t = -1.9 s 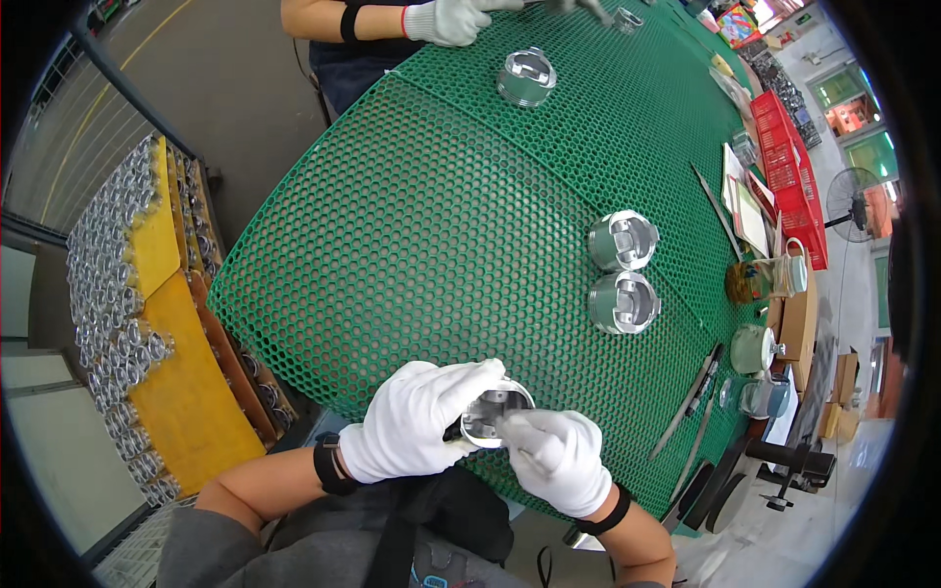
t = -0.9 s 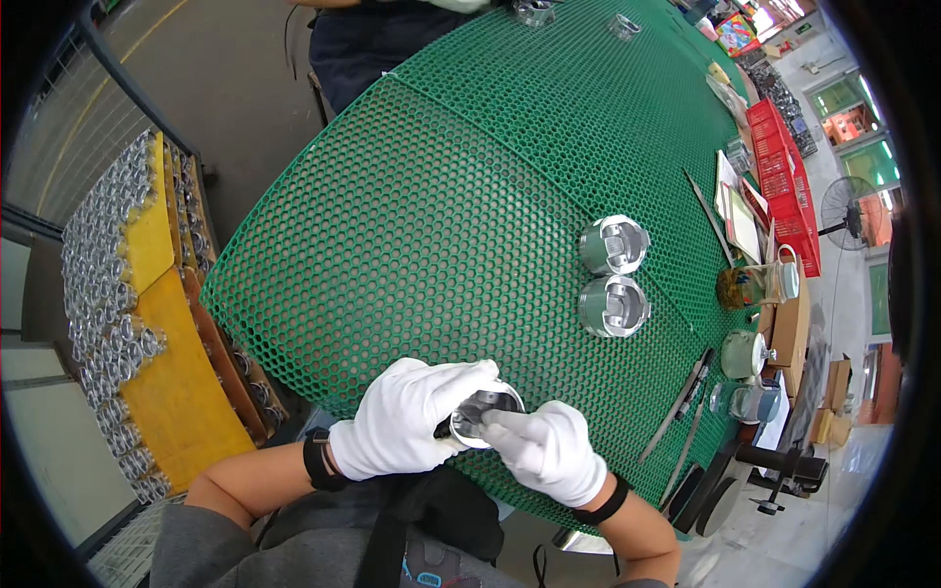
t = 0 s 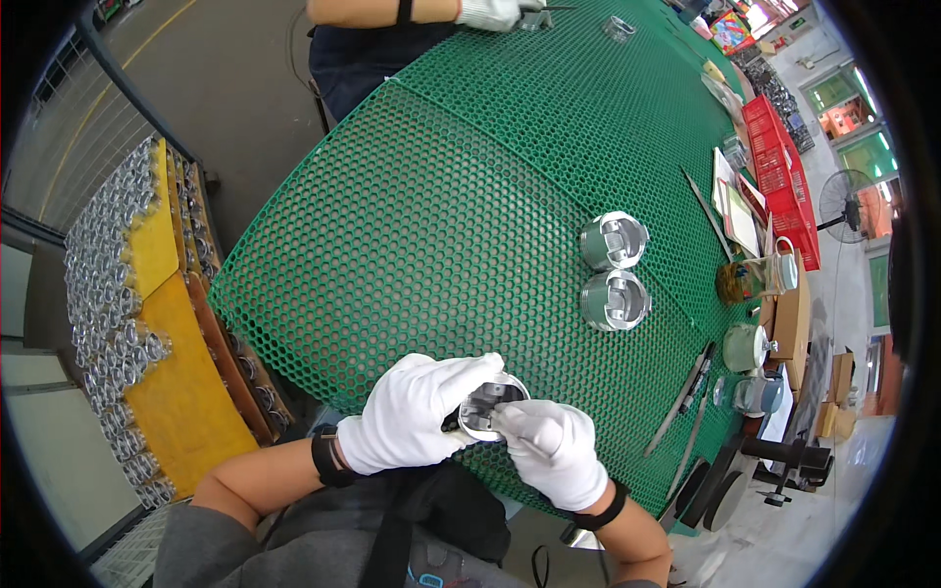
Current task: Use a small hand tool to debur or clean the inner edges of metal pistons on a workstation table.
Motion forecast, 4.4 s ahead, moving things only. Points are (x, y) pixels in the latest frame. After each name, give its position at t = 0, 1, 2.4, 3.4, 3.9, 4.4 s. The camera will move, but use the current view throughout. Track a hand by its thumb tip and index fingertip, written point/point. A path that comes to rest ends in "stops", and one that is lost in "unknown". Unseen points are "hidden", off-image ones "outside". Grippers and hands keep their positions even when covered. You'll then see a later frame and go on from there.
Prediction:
small metal deburring tool: (526, 438) (578, 467) (493, 429) (494, 426) (494, 426) (505, 421)
silver metal piston: (493, 407) (535, 11) stops
silver metal piston: (613, 241) (613, 241) (474, 402) stops
left hand: (490, 432)/(496, 360) (520, 129)/(533, 48) (473, 416)/(470, 340) (473, 423)/(479, 343) (465, 412)/(479, 343) (477, 423)/(483, 337)
right hand: (503, 428)/(503, 415) (568, 467)/(576, 464) (475, 421)/(487, 413) (468, 426)/(475, 415) (474, 409)/(483, 406) (482, 422)/(483, 408)

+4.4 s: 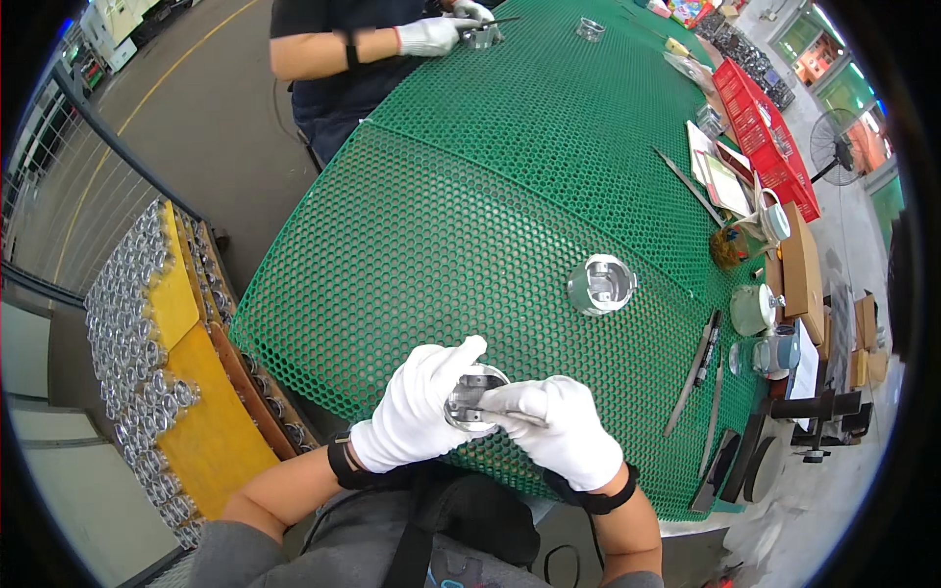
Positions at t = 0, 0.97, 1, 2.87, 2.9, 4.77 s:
silver metal piston: (476, 400) (482, 403) (481, 402) (482, 404) (482, 405) (519, 80)
left hand: (487, 422)/(476, 338) (480, 425)/(479, 343) (479, 424)/(479, 343) (487, 426)/(487, 349) (485, 426)/(486, 349) (159, 428)/(131, 409)
right hand: (488, 418)/(487, 405) (500, 420)/(495, 407) (499, 423)/(495, 410) (500, 421)/(495, 409) (500, 421)/(495, 408) (687, 421)/(674, 406)

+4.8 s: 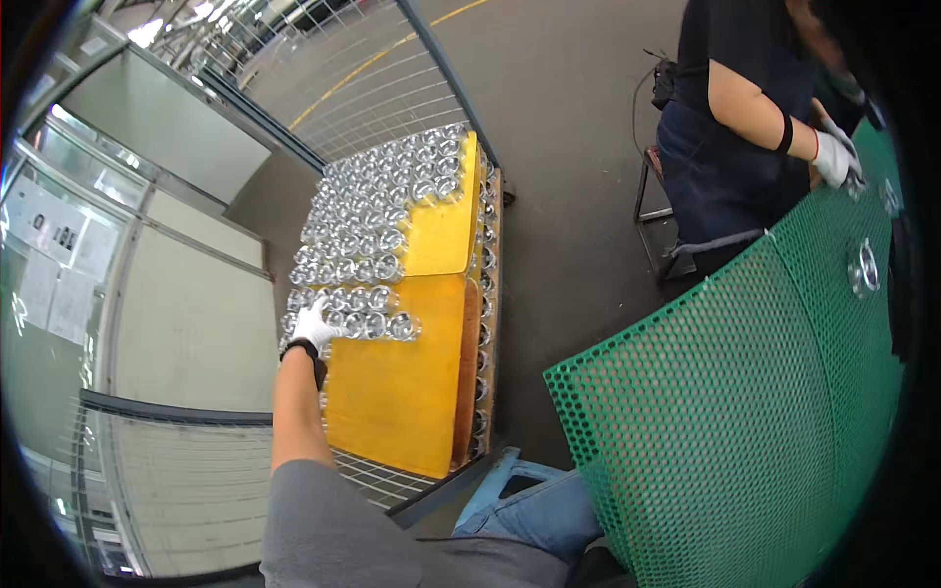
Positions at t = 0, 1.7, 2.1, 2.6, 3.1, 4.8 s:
bunch of three silver pistons: hidden (369, 314) (368, 349) (355, 348) (819, 406) (832, 422)
left hand: (337, 329)/(317, 292) (378, 323)/(383, 307) (368, 350)/(369, 349) (356, 340)/(358, 339) (793, 440)/(815, 406) (384, 273)/(377, 243)

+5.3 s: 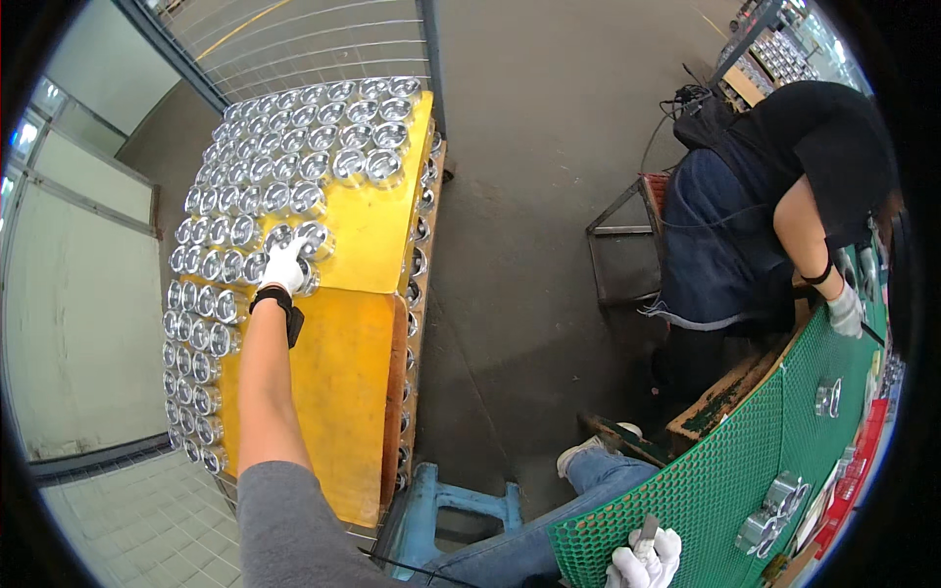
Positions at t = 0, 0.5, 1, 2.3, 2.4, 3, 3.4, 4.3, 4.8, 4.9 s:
small metal deburring tool: (647, 534) (643, 520) (652, 532) outside outside outside outside outside outside outside
bunch of four silver pistons: (296, 254) (317, 272) (374, 242) (776, 509) stops
left hand: (300, 265)/(311, 239) (317, 280)/(318, 265) (361, 283)/(380, 250) outside outside outside outside outside stops
right hand: (614, 565)/(617, 556) (613, 558)/(620, 544) (619, 576)/(634, 562) outside outside outside outside outside outside outside

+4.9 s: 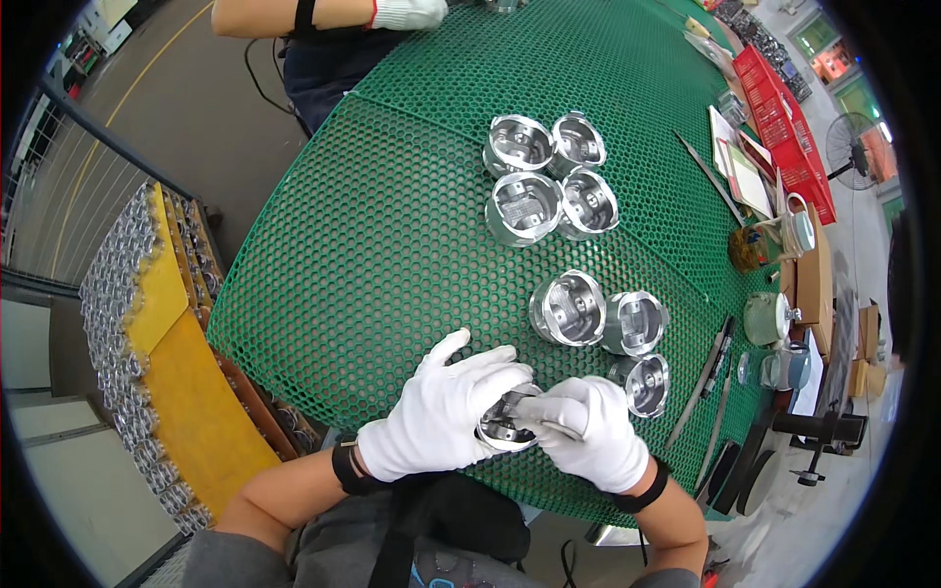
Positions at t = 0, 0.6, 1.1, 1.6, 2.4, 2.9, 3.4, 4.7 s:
small metal deburring tool: (550, 425) (545, 434) (555, 417) (549, 426) (554, 420) (544, 422) (539, 410) (610, 483)
silver metal piston: (509, 417) (509, 425) (506, 429) (504, 427) (503, 431) (503, 426) (514, 437) outside
silver metal piston: (523, 209) (523, 209) (523, 209) (523, 209) (523, 209) (523, 209) (523, 209) (498, 237)
left hand: (520, 441)/(526, 375) (510, 435)/(525, 375) (522, 435)/(528, 373) (519, 437)/(528, 374) (521, 439)/(529, 373) (519, 439)/(528, 375) (511, 433)/(528, 360) (477, 282)/(468, 263)
right hand: (525, 430)/(518, 416) (527, 422)/(529, 413) (538, 418)/(536, 410) (533, 420)/(525, 408) (543, 415)/(533, 410) (536, 415)/(526, 403) (530, 405)/(532, 394) (591, 483)/(611, 478)

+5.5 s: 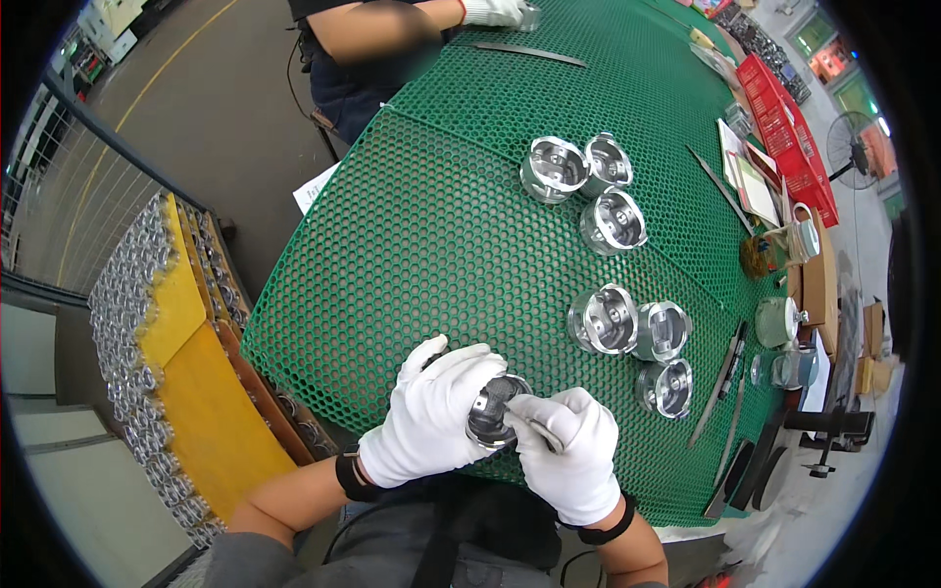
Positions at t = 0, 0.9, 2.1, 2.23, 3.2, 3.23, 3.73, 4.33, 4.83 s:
small metal deburring tool: (538, 428) (533, 427) (564, 441) (563, 440) (568, 431) (568, 431) (580, 428) (616, 453) (584, 439)
silver metal piston: (498, 412) (505, 412) (539, 416) (536, 416) (538, 414) (538, 415) (539, 416) (475, 140) (475, 140)
silver metal piston: (604, 319) (604, 319) (604, 319) (604, 319) (604, 319) (604, 319) (604, 319) (604, 319) (540, 391)
left hand: (501, 425)/(500, 363) (508, 416)/(495, 367) (519, 438)/(537, 360) (523, 439)/(537, 374) (531, 440)/(536, 379) (530, 441)/(535, 378) (539, 437)/(544, 374) (556, 314)/(603, 221) (528, 443)/(538, 332)
right hand: (512, 420)/(515, 403) (508, 421)/(515, 404) (543, 432)/(556, 420) (542, 427)/(553, 421) (540, 425)/(551, 419) (542, 422)/(553, 417) (545, 428)/(558, 414) (598, 456)/(607, 444) (565, 435)/(579, 429)

